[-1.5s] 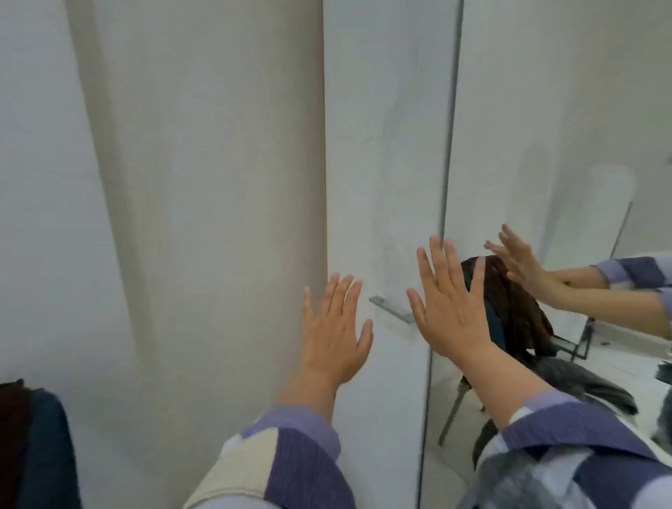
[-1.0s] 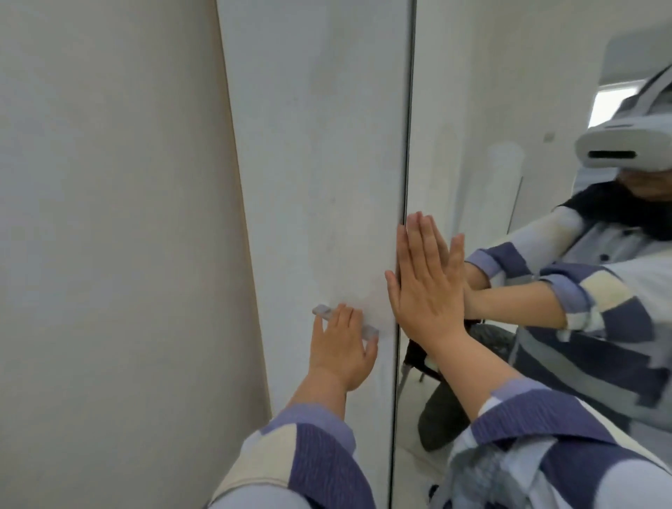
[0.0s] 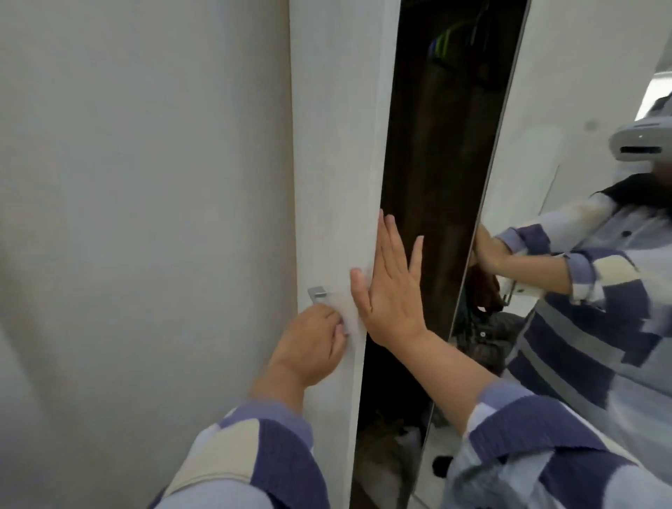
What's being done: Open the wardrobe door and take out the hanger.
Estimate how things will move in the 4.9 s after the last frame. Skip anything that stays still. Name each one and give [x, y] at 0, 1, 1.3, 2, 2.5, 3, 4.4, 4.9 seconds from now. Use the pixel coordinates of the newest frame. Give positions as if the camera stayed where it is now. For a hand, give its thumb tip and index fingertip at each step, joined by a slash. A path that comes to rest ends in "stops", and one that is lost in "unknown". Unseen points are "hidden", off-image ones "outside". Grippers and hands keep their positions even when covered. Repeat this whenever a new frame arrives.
white wardrobe door: [336, 220] [184, 150] [169, 143] [186, 145] [66, 448] stops
blue plastic hanger: [433, 47] [433, 47] [433, 47] [433, 47] [433, 47] [433, 39] [381, 76] [356, 179]
green plastic hanger: [452, 40] [452, 40] [452, 40] [452, 40] [452, 40] [452, 40] [441, 39] [463, 57]
left hand: [344, 324]/[338, 335] [153, 232]/[112, 177] [144, 213]/[112, 165] [156, 202]/[128, 162] [294, 95]/[299, 69] [419, 37]/[433, 54] [372, 81]/[374, 105] [351, 203]/[350, 225]
right hand: [356, 260]/[374, 219] [188, 215]/[182, 175] [179, 203]/[173, 168] [182, 197]/[175, 164] [347, 85]/[348, 52] [469, 30]/[467, 47] [441, 44]/[443, 69] [353, 162]/[353, 177]

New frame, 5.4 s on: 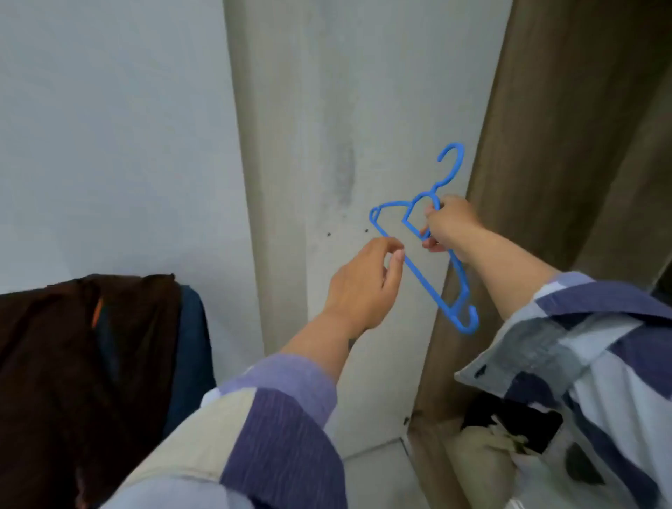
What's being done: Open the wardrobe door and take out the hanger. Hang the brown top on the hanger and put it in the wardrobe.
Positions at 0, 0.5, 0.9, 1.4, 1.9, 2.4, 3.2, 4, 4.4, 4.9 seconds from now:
blue plastic hanger: [425, 236] [170, 358] [51, 367] [106, 304] [101, 305] [83, 327] [113, 317] outside outside [56, 311]
brown top: [79, 388] [79, 388] [79, 388] [146, 371] [146, 374] [121, 359] [115, 356] outside outside [75, 445]
left hand: [401, 252]/[401, 248] [139, 307]/[139, 314] [18, 337]/[25, 357] [62, 275]/[43, 283] [16, 282]/[7, 281] outside [20, 315]/[14, 309] outside outside outside/[12, 233]
right hand: [430, 209]/[422, 216] [206, 292]/[215, 307] [65, 295]/[105, 327] [111, 272]/[136, 292] [105, 276]/[131, 295] [92, 289]/[124, 308] [121, 287]/[148, 303] [3, 227]/[52, 260] [22, 229]/[74, 267] [100, 231]/[145, 269]

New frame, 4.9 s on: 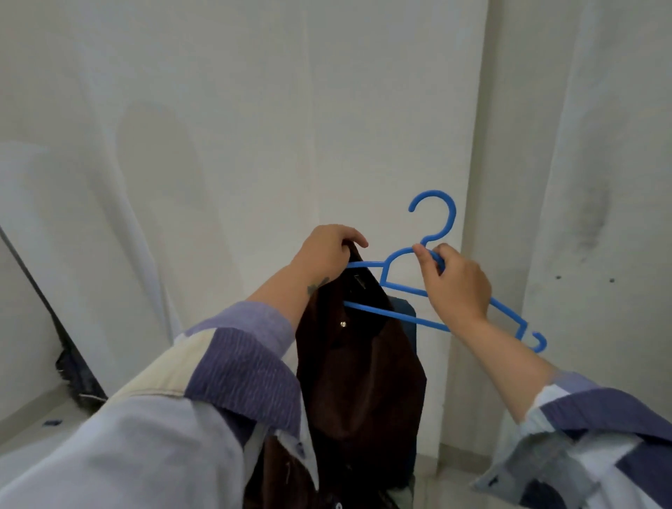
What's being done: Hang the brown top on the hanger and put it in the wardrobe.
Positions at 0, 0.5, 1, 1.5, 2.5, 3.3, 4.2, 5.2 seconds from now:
blue plastic hanger: [407, 288] [552, 310] [670, 343] outside outside outside outside [613, 237]
brown top: [359, 383] [494, 387] [647, 479] outside outside [622, 385] [584, 371] [597, 383]
left hand: [335, 245]/[364, 242] [514, 238]/[509, 266] [612, 258]/[620, 272] outside/[662, 270] [615, 256]/[577, 255] [658, 220]/[614, 230] [604, 209]/[575, 217] [550, 223]/[529, 226]
right hand: [418, 245]/[432, 275] [562, 255]/[566, 287] [655, 278]/[643, 291] outside outside outside outside outside

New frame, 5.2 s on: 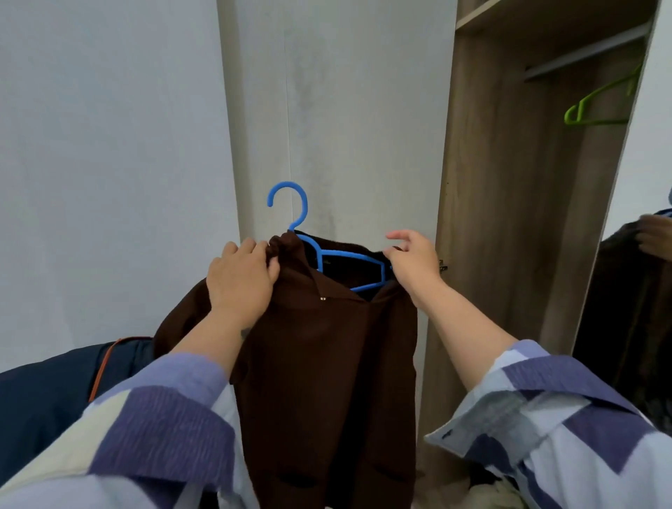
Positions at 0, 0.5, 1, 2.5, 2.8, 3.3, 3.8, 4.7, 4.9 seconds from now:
blue plastic hanger: [317, 258] [351, 246] [384, 255] [447, 233] [465, 216] [481, 164] [519, 108] [546, 88] [541, 102]
green plastic hanger: [607, 103] [607, 103] [607, 103] [607, 103] [607, 103] [607, 103] [607, 103] [615, 89] [604, 77]
brown top: [320, 383] [346, 383] [371, 388] [475, 344] [501, 322] [500, 277] [511, 218] [560, 201] [539, 205]
left hand: [272, 252]/[259, 256] [306, 228]/[297, 237] [311, 235]/[292, 250] [418, 221]/[409, 227] [447, 209]/[442, 208] [506, 168]/[505, 173] [521, 123]/[521, 117] [541, 116]/[546, 110] [533, 130]/[542, 107]
right hand: [389, 248]/[387, 235] [364, 235]/[376, 228] [408, 222]/[409, 231] [506, 242]/[495, 249] [510, 220]/[500, 226] [505, 190]/[495, 185] [566, 84]/[593, 82] [584, 112]/[607, 97] [577, 99]/[599, 86]

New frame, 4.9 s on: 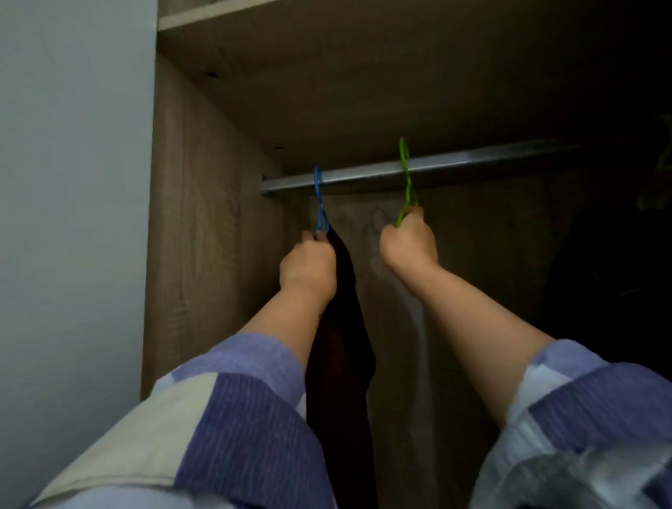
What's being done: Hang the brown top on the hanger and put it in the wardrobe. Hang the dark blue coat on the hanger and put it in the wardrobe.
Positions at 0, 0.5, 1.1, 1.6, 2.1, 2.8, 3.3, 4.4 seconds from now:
green plastic hanger: [408, 202] [398, 343] outside hidden hidden hidden hidden hidden
left hand: [314, 264]/[315, 231] [365, 397]/[356, 346] outside unknown
right hand: [392, 224]/[403, 213] [399, 374]/[395, 349] outside unknown

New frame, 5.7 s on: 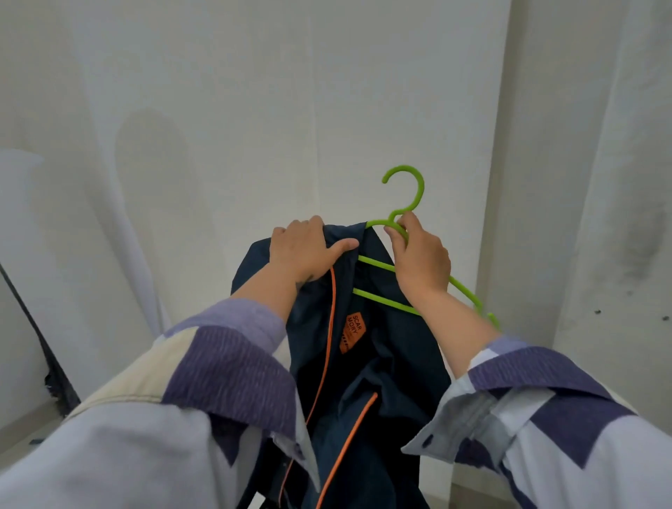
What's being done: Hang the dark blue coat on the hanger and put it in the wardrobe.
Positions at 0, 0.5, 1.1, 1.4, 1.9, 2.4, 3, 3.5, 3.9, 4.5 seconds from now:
green plastic hanger: [383, 264] [388, 224] [454, 230] [526, 244] [610, 272] outside outside outside outside outside
dark blue coat with orange trim: [352, 367] [351, 358] [455, 384] [583, 402] outside outside outside outside outside outside
left hand: [354, 236]/[316, 235] [359, 204]/[317, 211] [431, 220]/[380, 231] [496, 242]/[448, 253] [570, 256]/[521, 260] outside/[622, 224] [671, 201]/outside [607, 196]/[620, 218] outside outside
right hand: [392, 221]/[398, 225] [390, 328]/[432, 309] [561, 310]/[579, 294] outside outside outside outside outside outside unknown

